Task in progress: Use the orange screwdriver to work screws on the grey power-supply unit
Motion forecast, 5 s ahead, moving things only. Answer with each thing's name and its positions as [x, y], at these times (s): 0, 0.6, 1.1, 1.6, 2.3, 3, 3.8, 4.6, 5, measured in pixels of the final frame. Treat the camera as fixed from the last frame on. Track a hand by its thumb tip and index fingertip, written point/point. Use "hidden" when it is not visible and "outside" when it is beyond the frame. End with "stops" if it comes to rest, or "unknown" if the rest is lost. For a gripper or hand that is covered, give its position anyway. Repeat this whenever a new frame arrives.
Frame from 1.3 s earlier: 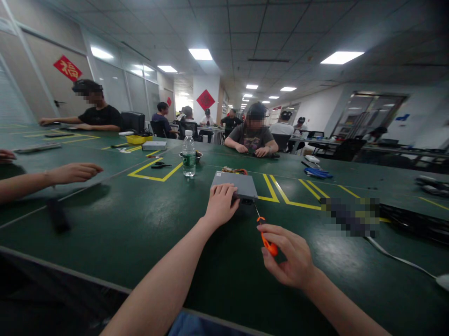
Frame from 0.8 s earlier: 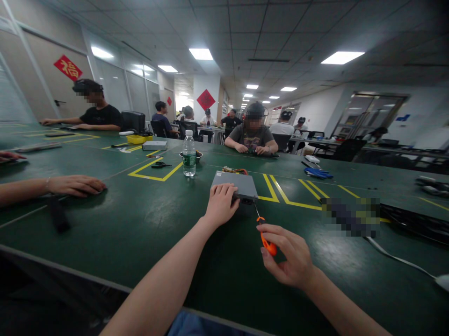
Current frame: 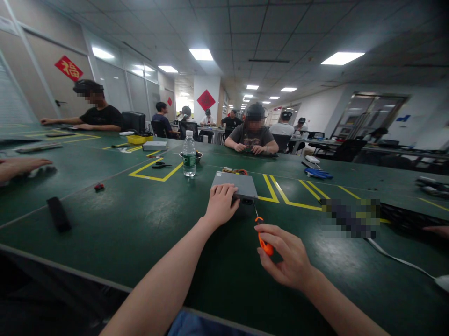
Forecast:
orange and black screwdriver: [262, 233] [267, 239] [261, 240] [256, 240] [256, 240] [257, 241] [257, 241] [261, 239] [263, 238]
right hand: [278, 251]/[274, 241] [289, 261]/[279, 244] [282, 266]/[272, 245] [274, 267]/[264, 248] [268, 268]/[269, 251] [274, 266]/[265, 247] [273, 266]/[266, 246] [276, 263]/[273, 243] [278, 262]/[277, 240]

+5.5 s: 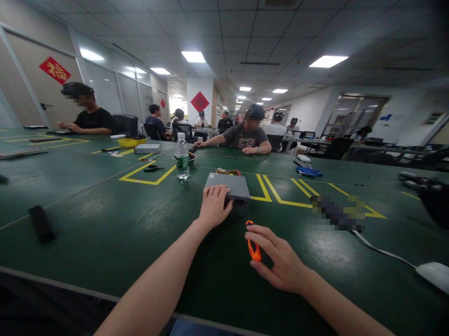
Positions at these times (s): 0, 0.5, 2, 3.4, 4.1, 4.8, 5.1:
orange and black screwdriver: [253, 237] [251, 237] [253, 234] [238, 236] [234, 235] stops
right hand: [270, 262]/[263, 238] [265, 263]/[260, 244] [265, 256]/[265, 235] [252, 260]/[249, 239] [252, 261]/[244, 244] [250, 262]/[249, 246] [251, 260]/[246, 244]

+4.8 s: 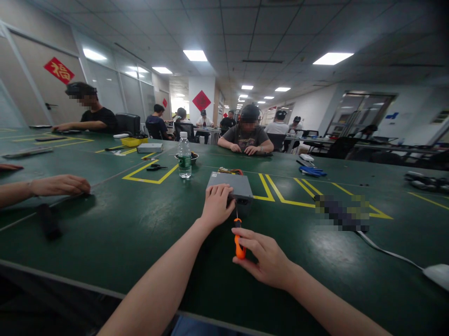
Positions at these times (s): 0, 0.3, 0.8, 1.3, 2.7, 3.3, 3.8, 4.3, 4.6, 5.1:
orange and black screwdriver: [239, 234] [238, 233] [241, 233] [243, 234] [239, 235] [240, 234] [242, 233] [244, 233] [243, 233] [260, 233]
right hand: [254, 261]/[253, 245] [255, 260]/[249, 243] [255, 259]/[253, 242] [257, 261]/[256, 239] [257, 262]/[248, 239] [254, 262]/[254, 241] [255, 263]/[256, 241] [258, 261]/[256, 237] [256, 261]/[255, 238] [276, 253]/[274, 236]

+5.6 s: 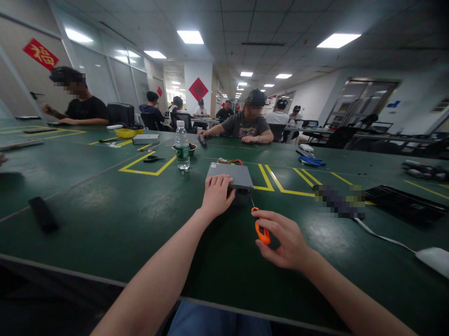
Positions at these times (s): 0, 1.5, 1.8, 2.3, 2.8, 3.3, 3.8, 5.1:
right hand: [275, 241]/[272, 227] [268, 243]/[268, 227] [273, 244]/[264, 225] [269, 243]/[261, 225] [271, 241]/[265, 226] [269, 243]/[269, 229] [272, 242]/[270, 228] [271, 240]/[272, 225]

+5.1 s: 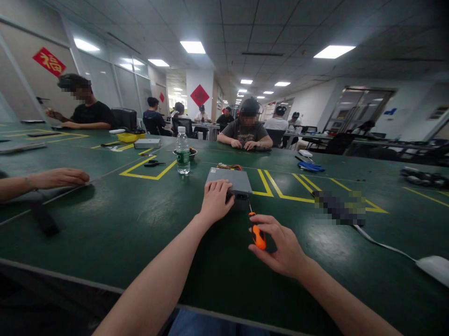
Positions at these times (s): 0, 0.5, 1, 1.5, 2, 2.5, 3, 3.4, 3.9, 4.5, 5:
orange and black screwdriver: [255, 227] [247, 231] [244, 231] [238, 233] stops
right hand: [269, 246]/[270, 231] [265, 253]/[259, 233] [261, 252]/[255, 233] [256, 258]/[248, 242] [258, 254]/[250, 239] [258, 254]/[255, 238] [257, 258]/[252, 238] [257, 258]/[254, 238] [256, 258]/[249, 237] [254, 258]/[250, 238] [254, 259]/[254, 239]

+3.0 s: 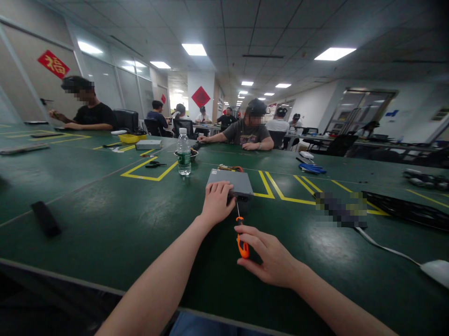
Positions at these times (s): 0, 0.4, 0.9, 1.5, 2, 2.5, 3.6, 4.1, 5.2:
orange and black screwdriver: [241, 233] [242, 233] [241, 233] [241, 233] [241, 233] [244, 230] [246, 230] [246, 231] [264, 229]
right hand: [258, 261]/[253, 240] [258, 261]/[256, 240] [258, 260]/[251, 239] [255, 260]/[252, 240] [256, 262]/[256, 242] [260, 256]/[257, 235] [258, 255]/[259, 234] [257, 252]/[254, 234] [278, 236]/[271, 228]

